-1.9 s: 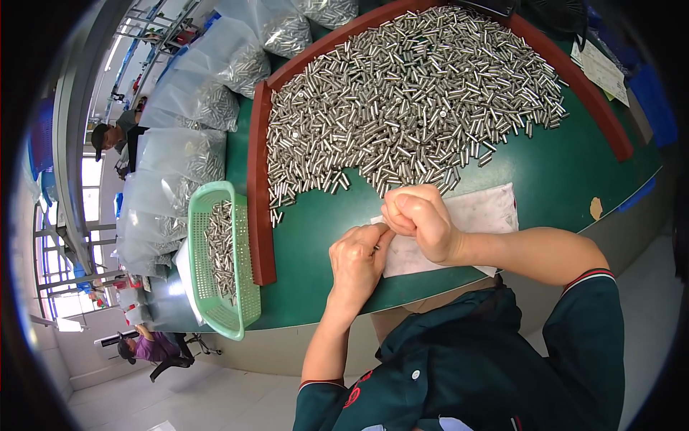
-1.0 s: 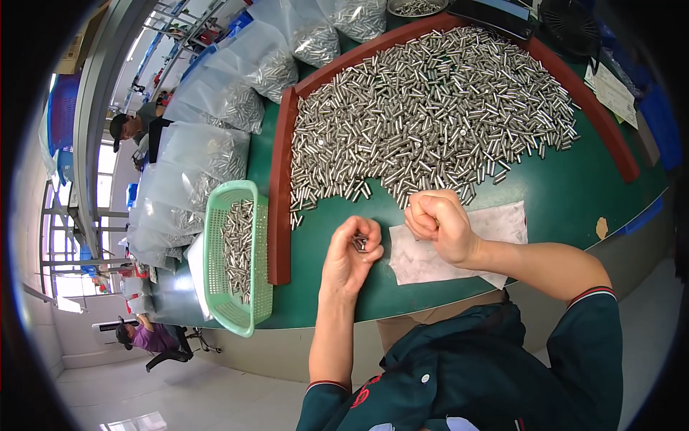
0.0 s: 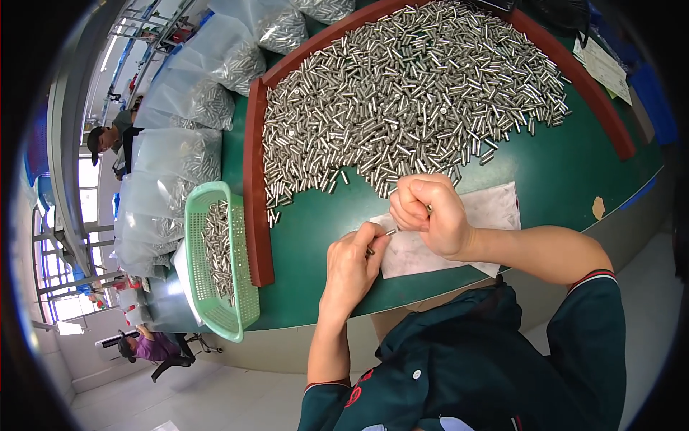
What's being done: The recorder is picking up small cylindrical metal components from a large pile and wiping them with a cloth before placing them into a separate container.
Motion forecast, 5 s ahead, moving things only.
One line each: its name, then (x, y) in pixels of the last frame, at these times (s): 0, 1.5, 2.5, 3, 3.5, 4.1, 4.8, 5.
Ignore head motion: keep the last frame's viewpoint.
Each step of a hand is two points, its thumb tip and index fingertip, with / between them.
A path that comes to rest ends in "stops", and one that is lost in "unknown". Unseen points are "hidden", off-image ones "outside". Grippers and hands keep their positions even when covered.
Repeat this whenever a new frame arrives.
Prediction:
a few metal pins: hidden hidden hidden hidden (342, 195) (373, 228) (373, 232) (383, 242)
left hand: (384, 239)/(375, 239) (356, 234)/(361, 230) (194, 253)/(175, 252) (329, 196)/(319, 193) (336, 205)/(335, 198) (372, 234)/(369, 224) (374, 238)/(372, 228) (382, 247)/(380, 239)

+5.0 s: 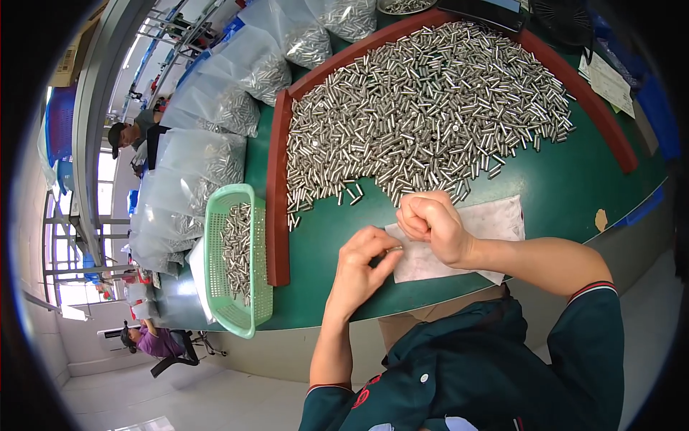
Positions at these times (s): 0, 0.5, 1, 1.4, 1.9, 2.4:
a few metal pins: (395, 248) (406, 246) (405, 238) (406, 238) (405, 237) (401, 232)
right hand: (411, 205)/(427, 229) (421, 186)/(437, 217) stops

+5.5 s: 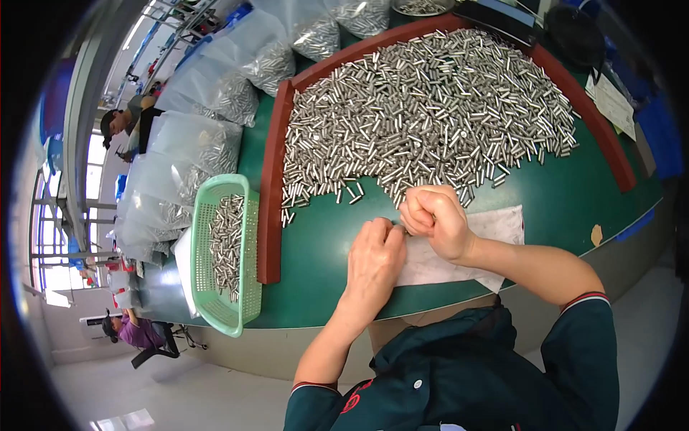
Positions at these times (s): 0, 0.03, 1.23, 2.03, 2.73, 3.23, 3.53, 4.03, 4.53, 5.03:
small hand tool with wrapped handle: hidden hidden hidden (573, 266) (499, 163) (533, 141) (514, 146) (519, 145) (519, 142) (501, 161)
left hand: (396, 242)/(396, 237) (396, 242)/(396, 238) (367, 273)/(350, 251) (404, 306)/(385, 287) (460, 194)/(454, 162) (386, 171)/(376, 148) (399, 179)/(385, 158) (363, 86)/(358, 77) (346, 66)/(334, 69) (345, 63)/(340, 68)
right hand: (416, 196)/(430, 223) (417, 197)/(431, 223) (497, 172)/(504, 198) (557, 240)/(564, 256) (474, 143)/(490, 154) (500, 113)/(519, 127) (494, 121)/(512, 134) (496, 118)/(516, 132) (497, 116)/(517, 129) (480, 141)/(501, 149)

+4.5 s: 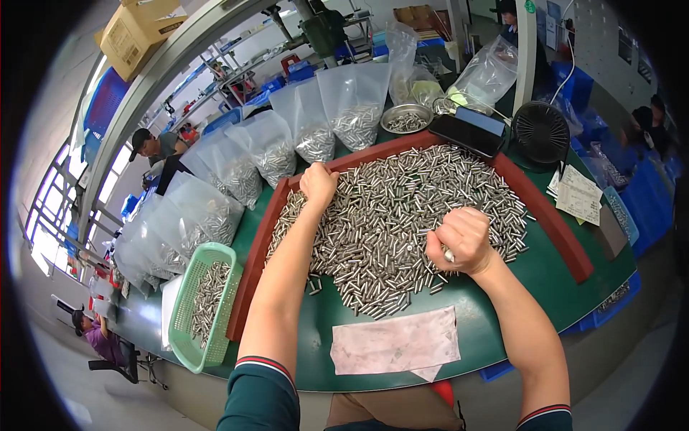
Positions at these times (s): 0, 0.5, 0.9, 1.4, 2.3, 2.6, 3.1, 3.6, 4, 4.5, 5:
small hand tool with wrapped handle: (449, 253) (427, 271) (416, 288) (432, 268) (437, 259) (433, 257) (434, 258) (457, 258) (427, 288) (400, 302) (406, 290)
left hand: (335, 175)/(325, 176) (330, 174)/(326, 178) (391, 112)/(392, 109) (354, 189)/(338, 178) (326, 191)/(312, 185) (323, 207)/(320, 205) (333, 284)/(321, 248) (328, 282)/(326, 266) (344, 286)/(339, 284) (354, 273)/(343, 274) (343, 299)/(343, 295)
right hand: (431, 232)/(447, 242) (410, 254)/(428, 260) (398, 271)/(417, 274) (416, 249)/(429, 255) (422, 241)/(435, 250) (422, 239)/(436, 249) (424, 238)/(437, 248) (437, 238)/(449, 250) (428, 261)/(424, 298) (390, 284)/(396, 310) (398, 266)/(401, 298)

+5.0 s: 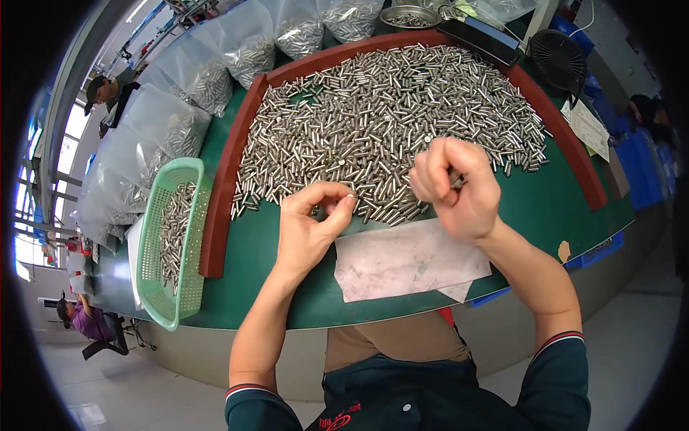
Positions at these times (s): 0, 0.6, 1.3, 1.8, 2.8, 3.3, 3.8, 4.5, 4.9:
stained white cloth: (411, 262) (411, 262) (411, 262) (411, 262) (319, 323) (237, 402) (222, 392) (347, 372) (401, 269)
small hand tool with wrapped handle: (454, 181) (462, 184) (409, 219) (486, 196) (485, 183) (448, 227) (389, 290) (460, 331) (467, 232)
small metal pin: (352, 195) (365, 245) (369, 248) hidden hidden hidden hidden hidden hidden
left hand: (349, 203)/(349, 198) (349, 255)/(357, 248) (359, 255)/(358, 252) (306, 234)/(314, 235) (276, 341)/(277, 344) (254, 406)/(254, 408) (215, 409)/(212, 416) (263, 375)/(250, 371) (335, 254)/(324, 242)
right hand: (445, 147)/(444, 192) (433, 173)/(439, 210) (408, 171)/(416, 224) (450, 168)/(459, 187) (461, 154)/(455, 170) (474, 127)/(480, 156) (344, 285)/(354, 292) (415, 346)/(416, 331) (452, 234)/(453, 220)

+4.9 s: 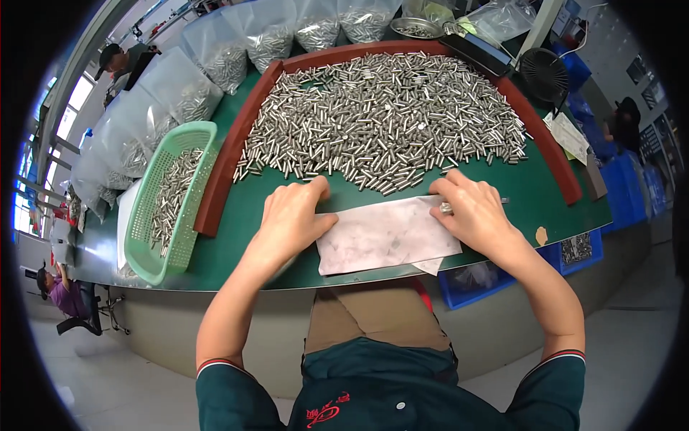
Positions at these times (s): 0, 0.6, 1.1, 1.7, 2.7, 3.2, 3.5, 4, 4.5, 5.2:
stained white cloth: (389, 236) (389, 245) (391, 273) (388, 236) stops
small hand tool with wrapped handle: (450, 207) (449, 206) (523, 294) (461, 224) (452, 245) (451, 244) (451, 244) (453, 247) (454, 244) (514, 224)
left hand: (329, 217)/(319, 207) (344, 231)/(330, 216) (310, 286)/(296, 277) (337, 224)/(332, 217) (356, 228)/(354, 225) (276, 250)/(275, 249) (345, 222)/(342, 218) (353, 223)/(351, 220) (221, 308)/(218, 310) (219, 337)/(224, 335)
right hand: (436, 209)/(437, 196) (439, 216)/(441, 204) (486, 270)/(485, 261) (441, 220)/(443, 203) (428, 242)/(435, 211) (428, 242)/(435, 210) (428, 243)/(434, 210) (429, 245)/(435, 211) (432, 241)/(434, 207) (478, 203)/(472, 205)

